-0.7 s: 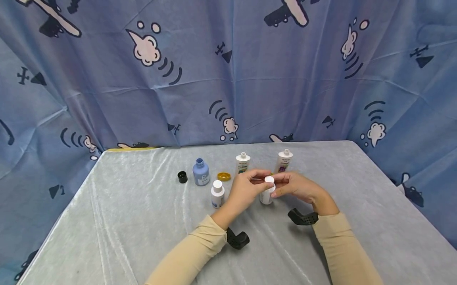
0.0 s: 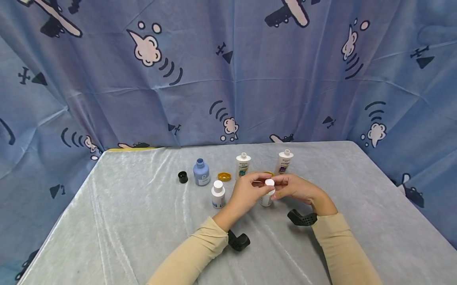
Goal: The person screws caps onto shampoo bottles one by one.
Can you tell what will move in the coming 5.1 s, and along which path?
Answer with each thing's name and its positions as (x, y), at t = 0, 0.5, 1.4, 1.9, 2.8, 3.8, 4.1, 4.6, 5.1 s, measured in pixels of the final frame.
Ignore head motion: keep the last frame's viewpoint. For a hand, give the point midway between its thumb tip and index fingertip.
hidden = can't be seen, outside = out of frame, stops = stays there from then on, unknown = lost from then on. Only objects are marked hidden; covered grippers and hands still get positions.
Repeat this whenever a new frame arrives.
left hand: (280, 182) (278, 176) (264, 160) (225, 150) (195, 154) (193, 169) (194, 172) (193, 175) (194, 176)
right hand: (274, 190) (273, 191) (278, 166) (256, 160) (217, 159) (210, 165) (210, 167) stops

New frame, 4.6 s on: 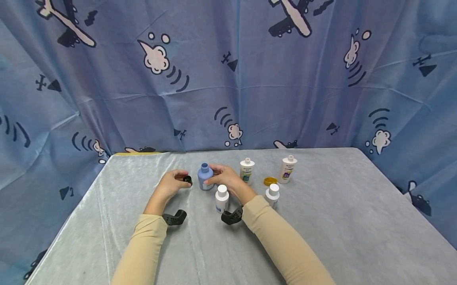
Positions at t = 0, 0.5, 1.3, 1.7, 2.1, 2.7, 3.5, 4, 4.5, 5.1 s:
light blue shampoo bottle: (206, 177) (205, 177) (210, 166) (221, 157) (238, 162) (250, 180) (247, 190) (245, 191) stops
black bottle cap: (187, 181) (188, 181) (189, 174) (196, 168) (204, 165) (217, 170) (225, 174) stops
left hand: (198, 179) (198, 180) (200, 172) (207, 165) (214, 163) (227, 169) (235, 173) stops
right hand: (213, 173) (213, 175) (217, 163) (228, 155) (244, 160) (256, 177) (252, 185) (250, 186) stops

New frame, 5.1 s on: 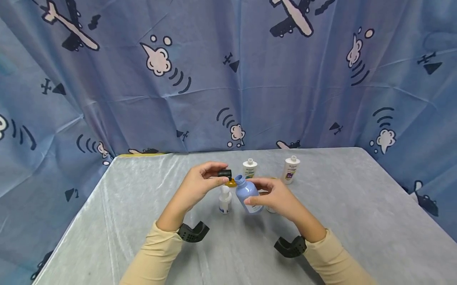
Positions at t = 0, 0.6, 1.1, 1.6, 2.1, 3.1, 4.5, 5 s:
black bottle cap: (225, 175) (227, 175) (230, 178) (231, 180) (233, 182) stops
left hand: (236, 173) (235, 172) (239, 174) (242, 176) (245, 179) (248, 182) (243, 179) (243, 180)

